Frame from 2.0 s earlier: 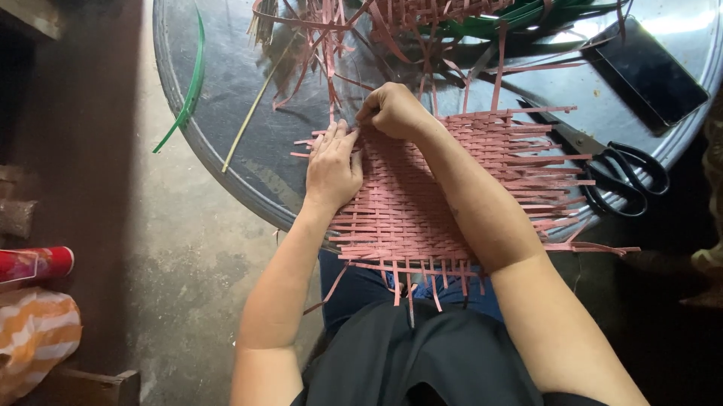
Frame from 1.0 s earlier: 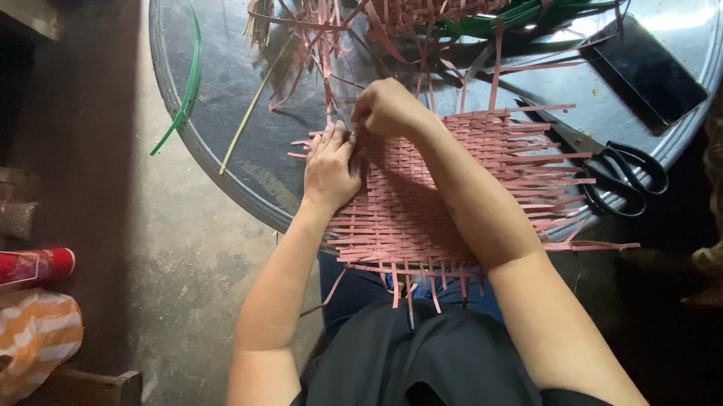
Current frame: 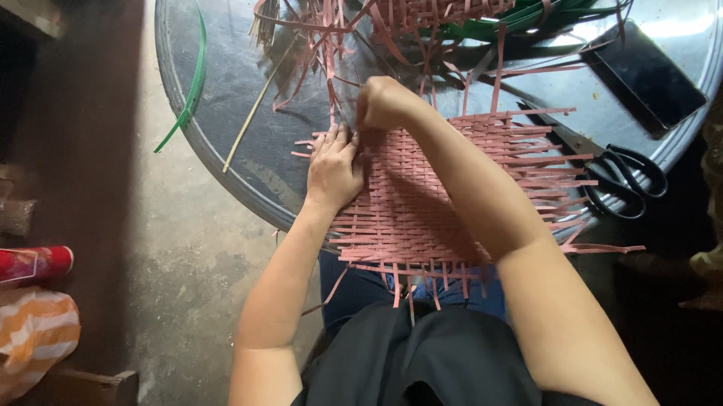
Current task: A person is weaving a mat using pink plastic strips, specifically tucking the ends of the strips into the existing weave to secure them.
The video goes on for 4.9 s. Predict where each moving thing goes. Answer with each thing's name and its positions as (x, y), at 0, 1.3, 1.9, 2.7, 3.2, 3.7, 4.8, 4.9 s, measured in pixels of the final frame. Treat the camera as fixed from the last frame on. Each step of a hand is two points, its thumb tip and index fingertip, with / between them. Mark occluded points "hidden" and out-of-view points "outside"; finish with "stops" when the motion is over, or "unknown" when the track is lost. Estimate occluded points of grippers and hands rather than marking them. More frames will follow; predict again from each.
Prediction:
right hand: (361, 130)/(358, 127) (374, 130)/(363, 133) (372, 137)/(369, 137) (379, 128)/(365, 130) (434, 80)/(413, 69) (395, 113)/(386, 105) (385, 145)/(381, 134) (386, 141)/(380, 132)

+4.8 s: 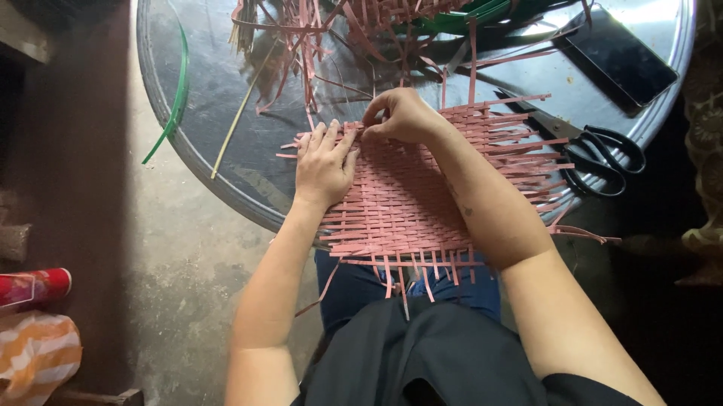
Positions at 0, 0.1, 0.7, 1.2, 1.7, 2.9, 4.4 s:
right hand: (368, 138)/(363, 127) (368, 134)/(362, 126) (366, 115)/(364, 107) stops

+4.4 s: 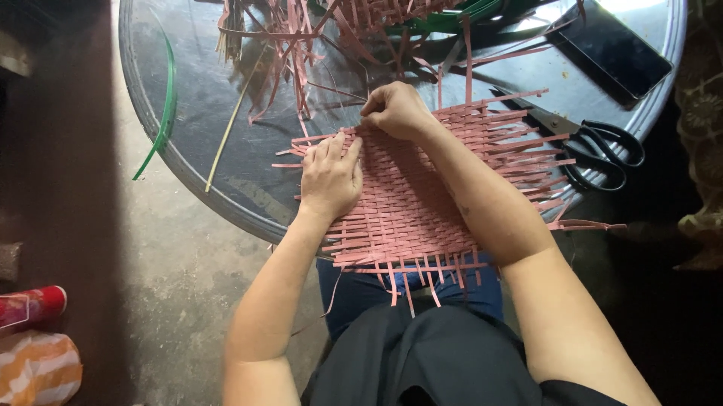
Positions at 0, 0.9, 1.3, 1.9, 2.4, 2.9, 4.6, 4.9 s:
left hand: (358, 163)/(360, 142) (358, 164)/(360, 143) (357, 162)/(360, 142) (359, 163)/(362, 142) (358, 163)/(361, 142) (359, 161)/(361, 143) outside (389, 212)/(405, 192)
right hand: (367, 120)/(360, 115) (374, 118)/(362, 116) (373, 122)/(365, 120) (369, 121)/(368, 118) (369, 124)/(368, 121) (379, 131)/(373, 134) (379, 118)/(363, 116) (370, 121)/(362, 114)

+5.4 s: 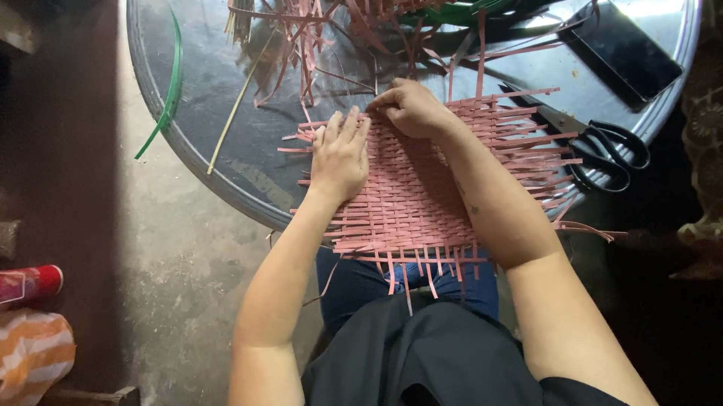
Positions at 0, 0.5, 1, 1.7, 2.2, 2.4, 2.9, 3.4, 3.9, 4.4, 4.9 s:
left hand: (365, 146)/(368, 122) (364, 144)/(368, 122) (364, 145)/(367, 122) (365, 145)/(366, 122) (368, 142)/(365, 134) (368, 146)/(370, 146) (381, 144)/(368, 135) (379, 140)/(369, 141) (372, 136)/(369, 139) stops
right hand: (382, 109)/(370, 107) (375, 113)/(364, 108) (379, 114)/(369, 113) (389, 128)/(379, 119) (385, 131)/(379, 115) (383, 138)/(375, 112) (385, 129)/(374, 113) (390, 122)/(373, 114) (389, 120)/(374, 114) (384, 117)/(375, 108) (386, 121)/(373, 118)

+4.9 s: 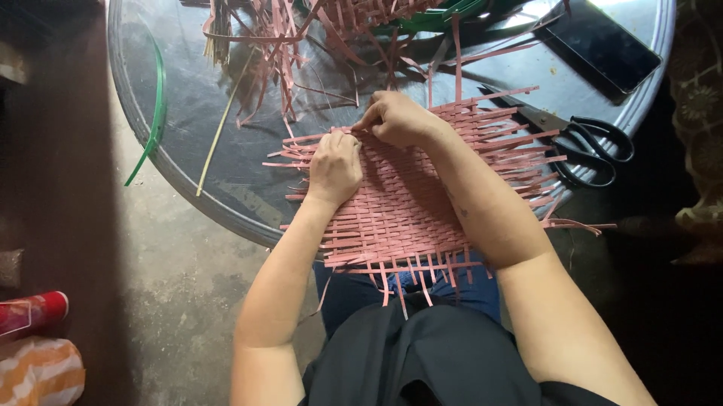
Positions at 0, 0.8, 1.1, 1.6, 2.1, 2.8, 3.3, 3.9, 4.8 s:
left hand: (357, 145)/(354, 149) (349, 163)/(347, 157) (353, 162)/(351, 152) (350, 157)/(351, 148) (353, 152)/(353, 149) (351, 143)/(350, 145) (351, 137)/(348, 145) (344, 149)/(345, 143) (350, 157)/(350, 147)
right hand: (370, 131)/(357, 129) (364, 147)/(360, 133) (363, 153)/(359, 144) (362, 140)/(362, 135) (369, 135)/(368, 135) (374, 141)/(357, 135) (362, 141)/(353, 140) (359, 140)/(355, 138) (366, 142)/(354, 141)

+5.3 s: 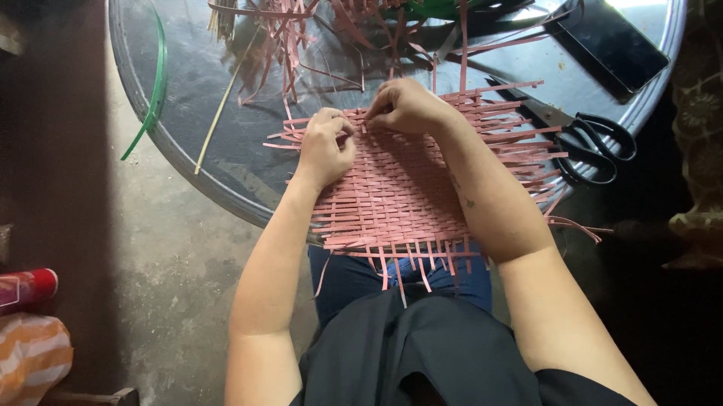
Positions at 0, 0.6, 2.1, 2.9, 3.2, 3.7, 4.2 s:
left hand: (350, 139)/(352, 136) (359, 144)/(356, 135) (356, 129)/(356, 126) (352, 123)/(355, 126) (356, 131)/(358, 130) (361, 145)/(356, 135) (359, 147)/(355, 136)

